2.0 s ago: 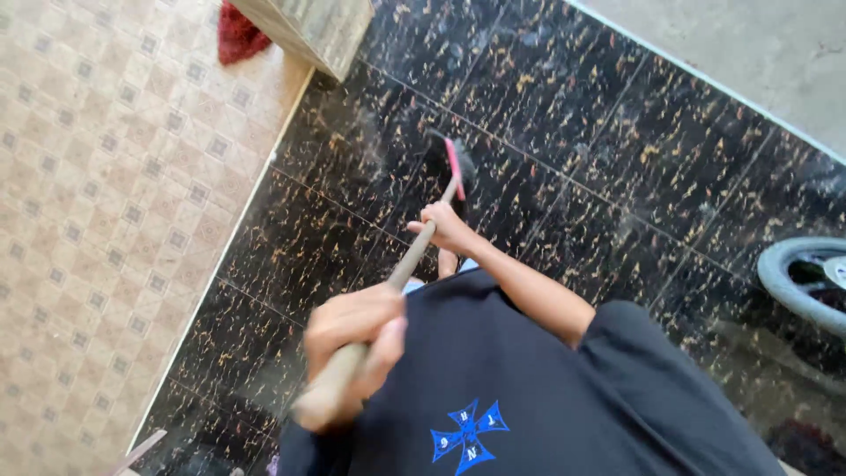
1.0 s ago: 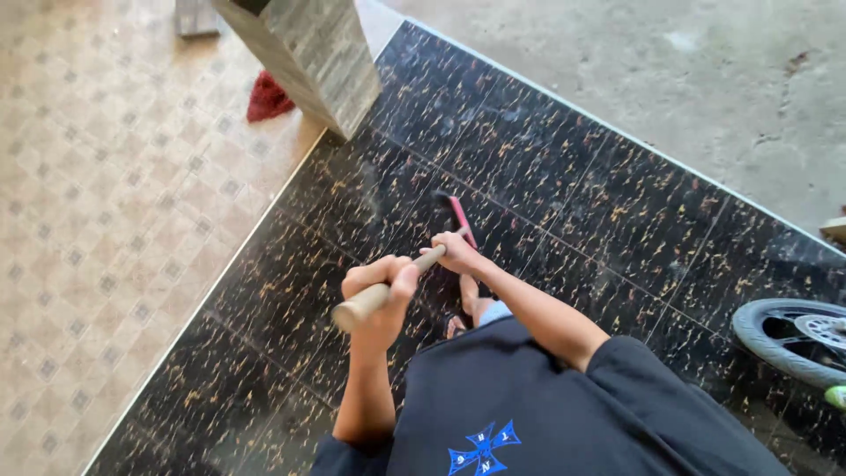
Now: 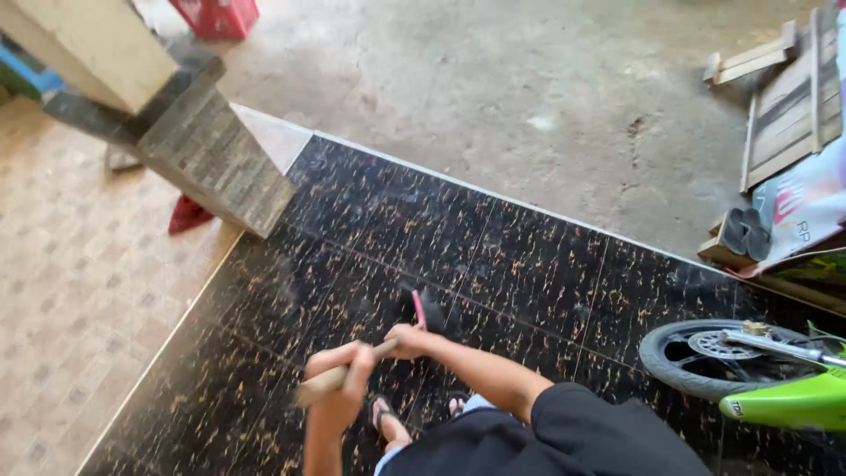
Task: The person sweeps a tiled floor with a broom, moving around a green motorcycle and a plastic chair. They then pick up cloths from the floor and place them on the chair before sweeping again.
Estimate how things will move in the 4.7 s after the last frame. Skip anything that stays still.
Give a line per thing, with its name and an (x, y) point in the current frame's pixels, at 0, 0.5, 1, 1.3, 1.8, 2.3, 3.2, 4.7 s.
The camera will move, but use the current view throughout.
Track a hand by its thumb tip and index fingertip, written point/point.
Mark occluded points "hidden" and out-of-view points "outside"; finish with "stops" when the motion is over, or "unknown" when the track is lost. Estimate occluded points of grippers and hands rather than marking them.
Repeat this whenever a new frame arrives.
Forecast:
pink-headed broom with wooden handle: (386, 348) (511, 342) (377, 392) (394, 388) (405, 386) (364, 387) (446, 379) outside
left hand: (365, 354)/(372, 371) (459, 368)/(465, 379) (357, 431)/(359, 450) (321, 445)/(329, 441) (361, 442)/(359, 457) (275, 451)/outside (483, 398)/(465, 437) outside
right hand: (391, 352)/(398, 349) (507, 344)/(513, 340) (383, 385)/(388, 385) (410, 380)/(413, 375) (420, 370)/(427, 370) (382, 379)/(386, 378) (426, 377)/(436, 378) outside

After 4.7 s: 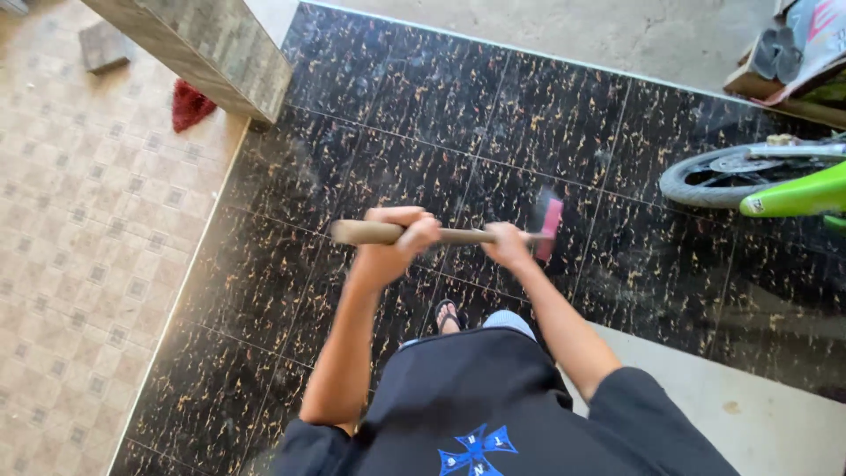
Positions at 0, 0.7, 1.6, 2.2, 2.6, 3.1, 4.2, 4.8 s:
pink-headed broom with wooden handle: (476, 237) (467, 268) (675, 338) (618, 335) (649, 339) (547, 381) (706, 467) outside
left hand: (437, 220)/(423, 250) (479, 270)/(465, 301) (689, 350)/(675, 356) (721, 399)/(693, 435) (649, 375)/(653, 380) outside outside outside
right hand: (486, 242)/(490, 241) (457, 275)/(461, 268) (649, 335)/(651, 328) (553, 315)/(567, 322) (625, 329)/(630, 327) (509, 343)/(523, 344) (657, 424)/(655, 418) (689, 470)/(695, 472)

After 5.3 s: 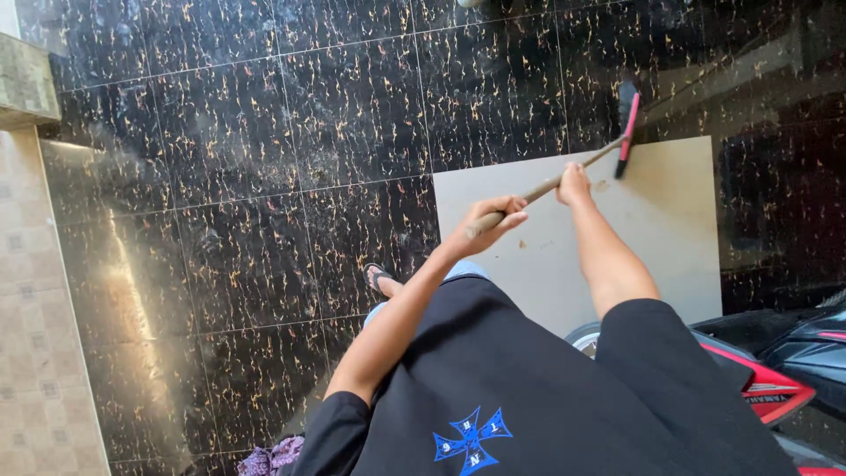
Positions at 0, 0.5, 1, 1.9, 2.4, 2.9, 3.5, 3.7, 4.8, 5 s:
pink-headed broom with wooden handle: (550, 185) (399, 219) (372, 204) (412, 134) (546, 115) (423, 118) (507, 215) (426, 243) (575, 327) (519, 356)
left hand: (519, 213)/(511, 222) (404, 248)/(387, 286) (291, 240)/(291, 254) (330, 96)/(328, 134) (524, 80)/(519, 97) (401, 57)/(395, 97) (469, 250)/(465, 258) (392, 295)/(395, 309) (584, 418)/(581, 434) (570, 474)/outside
right hand: (560, 182)/(564, 168) (384, 209)/(405, 215) (393, 198)/(403, 202) (442, 151)/(440, 149) (549, 142)/(546, 137) (432, 148)/(435, 146) (521, 211)/(515, 207) (444, 230)/(439, 218) (566, 297)/(562, 290) (501, 311)/(495, 304)

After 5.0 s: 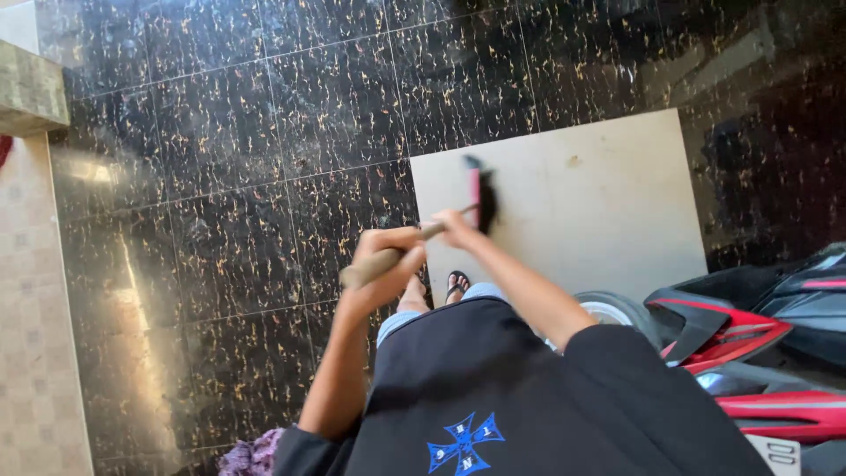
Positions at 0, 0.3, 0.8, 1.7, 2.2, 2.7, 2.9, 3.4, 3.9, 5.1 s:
pink-headed broom with wooden handle: (432, 230) (388, 244) (482, 253) (306, 310) (288, 349) outside outside outside outside outside
left hand: (426, 251)/(425, 267) (366, 280)/(360, 308) (403, 282)/(405, 288) (170, 359)/(176, 359) (192, 407)/(195, 412) outside outside outside outside outside
right hand: (442, 230)/(435, 223) (384, 239)/(400, 243) (500, 254)/(503, 250) (353, 302)/(357, 297) (335, 316)/(338, 317) (275, 416)/(288, 421) (358, 428)/(364, 429) (283, 415)/(296, 420) (210, 441)/(211, 455) outside

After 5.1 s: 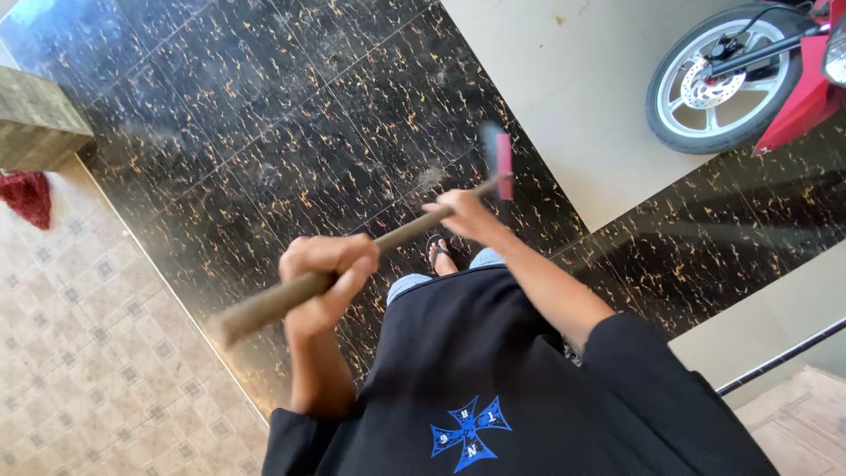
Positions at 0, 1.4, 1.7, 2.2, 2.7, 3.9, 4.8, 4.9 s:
pink-headed broom with wooden handle: (431, 219) (577, 348) (558, 362) (443, 447) (510, 416) outside outside outside
left hand: (377, 263)/(359, 288) (543, 412)/(544, 419) (564, 472)/outside outside outside outside outside outside
right hand: (430, 213)/(448, 223) (570, 319)/(577, 323) (547, 324)/(552, 324) (429, 381)/(446, 386) (518, 381)/(523, 375) (551, 428)/(556, 428) outside (492, 463)/(498, 466)

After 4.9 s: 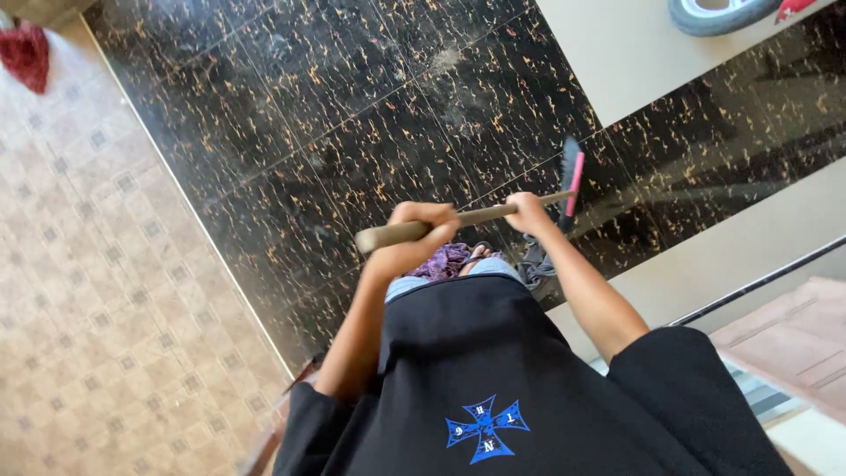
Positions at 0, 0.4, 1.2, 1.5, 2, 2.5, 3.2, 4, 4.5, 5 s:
pink-headed broom with wooden handle: (500, 212) (340, 212) (515, 221) (593, 337) outside outside outside outside outside (355, 456)
left hand: (458, 222)/(461, 219) (260, 241)/(234, 266) (452, 252)/(468, 231) (610, 381)/(635, 379) outside outside outside outside outside (442, 391)/(445, 392)
right hand: (507, 212)/(513, 215) (351, 211)/(363, 218) (494, 210)/(481, 226) (595, 322)/(565, 330) outside/(499, 464) outside outside outside outside (412, 395)/(414, 399)

